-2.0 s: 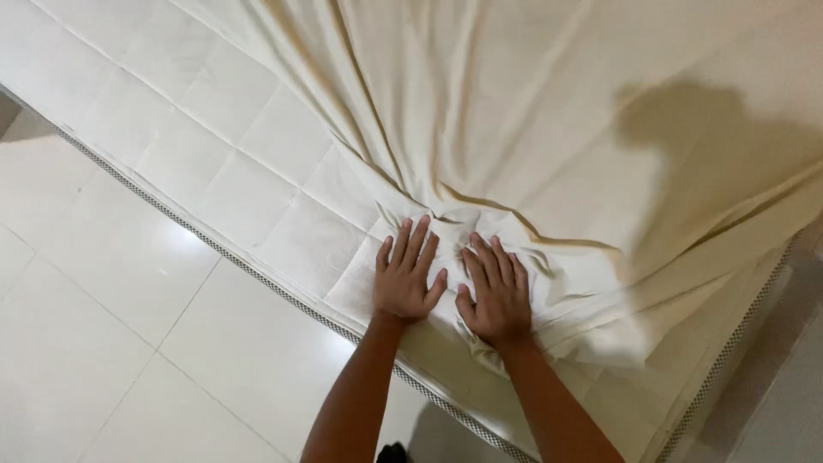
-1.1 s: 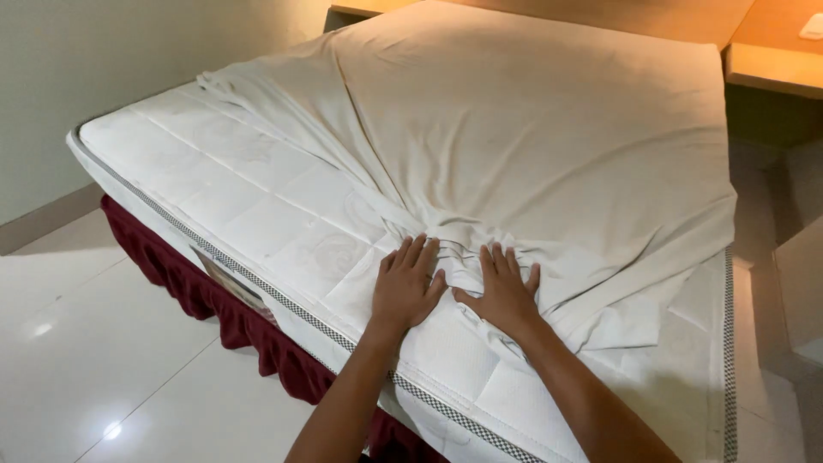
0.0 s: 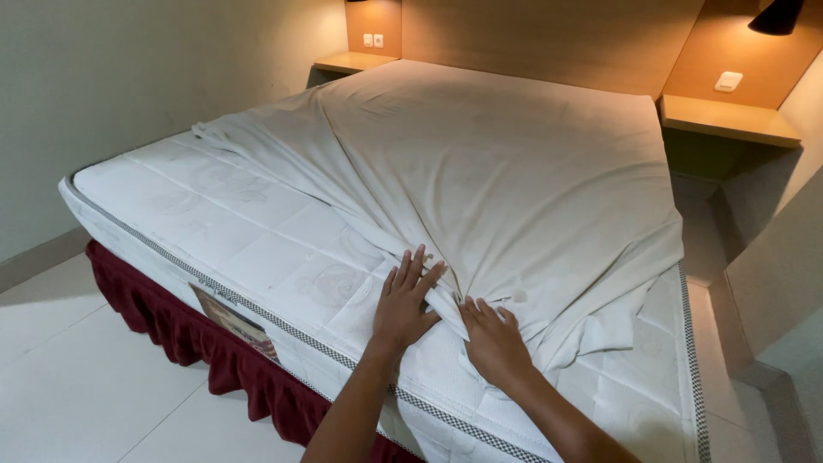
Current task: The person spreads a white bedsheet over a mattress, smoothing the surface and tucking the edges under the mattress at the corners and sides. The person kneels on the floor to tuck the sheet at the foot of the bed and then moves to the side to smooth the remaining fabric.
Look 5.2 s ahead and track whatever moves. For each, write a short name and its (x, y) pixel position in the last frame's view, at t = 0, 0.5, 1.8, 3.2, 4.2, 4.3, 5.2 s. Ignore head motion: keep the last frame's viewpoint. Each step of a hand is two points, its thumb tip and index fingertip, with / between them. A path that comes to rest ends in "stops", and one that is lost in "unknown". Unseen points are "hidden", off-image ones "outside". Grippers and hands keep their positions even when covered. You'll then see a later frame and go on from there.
white bedsheet: (469, 174) (466, 173) (476, 175) (472, 191) (475, 182) (470, 187) (477, 186)
left hand: (442, 310)/(442, 262) (445, 309)/(447, 269) (497, 327)/(524, 303) (559, 365)/(552, 313) (532, 345)/(543, 323) (532, 352)/(548, 322) (606, 414)/(626, 377)
right hand: (473, 340)/(465, 305) (495, 391)/(501, 302) (560, 324)/(536, 267) (586, 419)/(597, 345) (569, 353)/(557, 325) (570, 362)/(558, 334) (635, 425)/(657, 351)

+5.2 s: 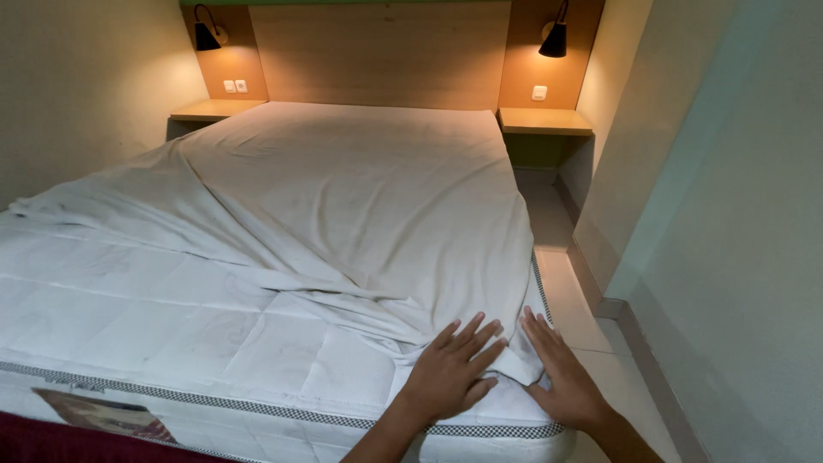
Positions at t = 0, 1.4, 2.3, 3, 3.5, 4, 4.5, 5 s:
left hand: (493, 382)/(500, 343) (466, 334)/(473, 306) (484, 354)/(495, 333) (430, 337)/(438, 298) (421, 341)/(423, 323) (406, 361)/(406, 332) (359, 322)/(362, 286) (331, 328)/(336, 314)
right hand: (521, 383)/(521, 313) (487, 317)/(470, 271) (538, 356)/(527, 314) (479, 363)/(471, 316) (475, 363)/(473, 311) (426, 349)/(403, 307) (437, 362)/(405, 312) (402, 377)/(404, 297)

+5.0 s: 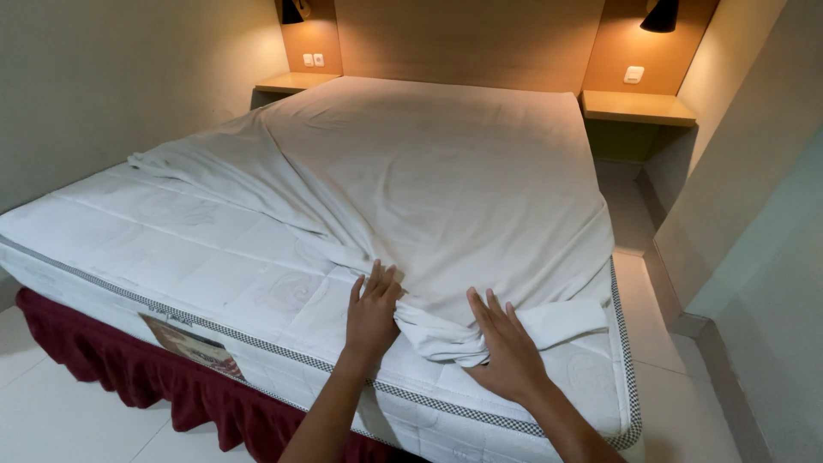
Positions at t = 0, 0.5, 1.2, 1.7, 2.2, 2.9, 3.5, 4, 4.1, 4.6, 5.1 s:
white bedsheet: (411, 180) (411, 177) (411, 177) (411, 180) (405, 184) (400, 188) (405, 190) (410, 192) (410, 191) (418, 190) (429, 190)
left hand: (392, 304)/(399, 291) (389, 300)/(398, 281) (364, 299)/(358, 259) (353, 339)/(349, 299) (416, 320)/(422, 282) (410, 341)/(429, 305) (486, 386)/(504, 321) (528, 363)/(522, 299) (526, 354)/(506, 300) (537, 352)/(551, 341) (583, 402)/(596, 341)
right hand: (459, 364)/(471, 284) (411, 338)/(419, 285) (418, 336)/(414, 287) (418, 341)/(413, 291) (420, 341)/(426, 290) (491, 338)/(468, 288) (514, 362)/(495, 321) (560, 364)/(564, 299) (554, 357)/(561, 295) (563, 359)/(552, 315) (593, 382)/(591, 335)

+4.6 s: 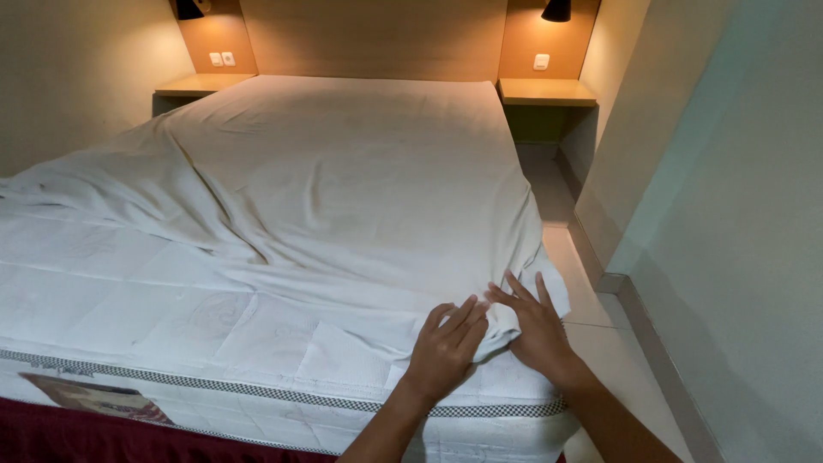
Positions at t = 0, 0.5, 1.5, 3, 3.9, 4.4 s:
white bedsheet: (332, 188) (344, 187) (353, 181) (370, 173) (373, 181) (393, 201)
left hand: (471, 334)/(482, 321) (517, 374)/(521, 314) (525, 331)/(537, 306) (562, 369)/(576, 342) (562, 374)/(584, 337) (564, 354)/(581, 325)
right hand: (498, 335)/(484, 295) (528, 352)/(521, 307) (543, 337)/(554, 284) (571, 365)/(579, 301) (598, 402)/(583, 330) (620, 401)/(597, 344)

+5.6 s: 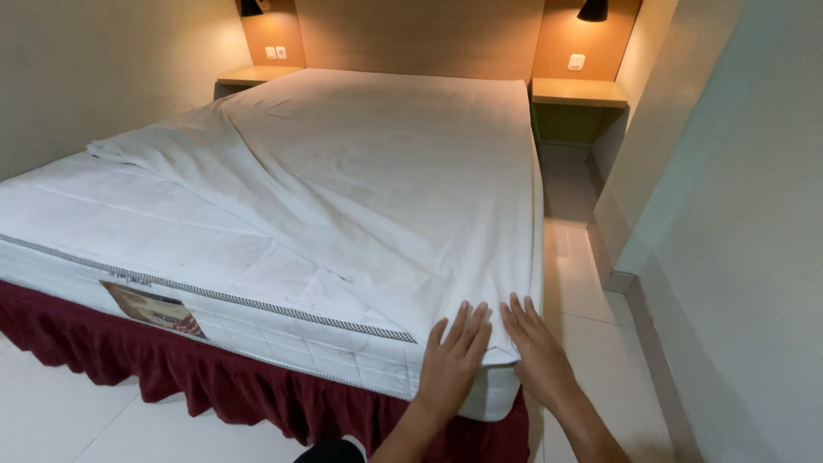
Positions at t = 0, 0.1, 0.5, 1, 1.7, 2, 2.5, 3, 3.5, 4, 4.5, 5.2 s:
left hand: (475, 347)/(485, 320) (472, 346)/(482, 321) (466, 364)/(476, 325) (475, 335)/(487, 321) (455, 307)/(465, 286) (458, 305)/(459, 286) (460, 327)/(472, 307) (490, 363)/(500, 330) (444, 278)/(441, 272) (486, 368)/(495, 337) (504, 365)/(511, 354) (476, 358)/(469, 322)
right hand: (528, 360)/(499, 301) (529, 360)/(497, 300) (523, 358)/(503, 300) (505, 350)/(514, 303) (487, 315)/(489, 275) (478, 302)/(482, 270) (499, 340)/(488, 314) (512, 369)/(508, 350) (510, 378)/(504, 363) (512, 380)/(507, 362) (514, 374)/(513, 367) (505, 374)/(501, 356)

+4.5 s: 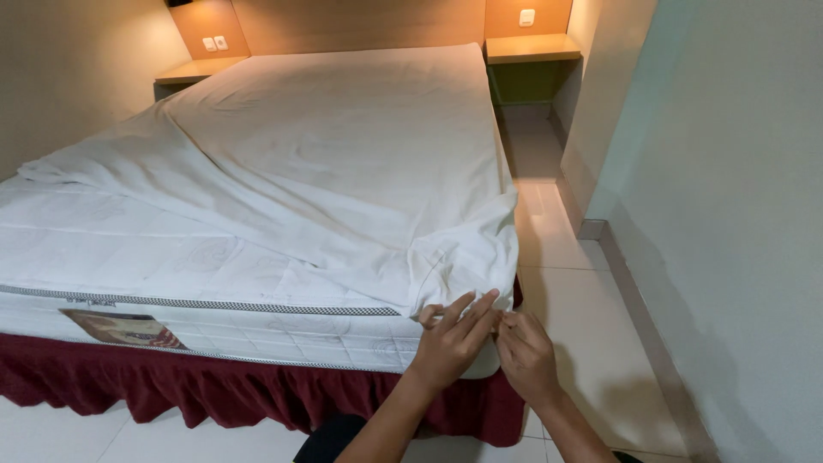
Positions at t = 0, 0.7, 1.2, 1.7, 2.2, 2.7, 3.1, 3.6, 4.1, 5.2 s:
white bedsheet: (332, 163) (335, 161) (333, 164) (336, 162) (343, 163) (339, 173) (345, 183) (349, 189) stops
left hand: (488, 322)/(494, 311) (461, 321)/(450, 286) (462, 324)/(451, 261) (454, 332)/(459, 317) (456, 366)/(462, 355) (455, 403)/(457, 390) (454, 411)/(454, 399) (444, 413)/(443, 401) (445, 406)/(440, 391) (442, 407)/(421, 380)
right hand: (500, 330)/(498, 324) (492, 332)/(485, 315) (494, 341)/(486, 324) (494, 340)/(488, 322) (497, 366)/(492, 354) (492, 397)/(486, 384) (487, 409)/(483, 393) (491, 417)/(490, 395) (476, 427)/(481, 390) (470, 416)/(482, 384)

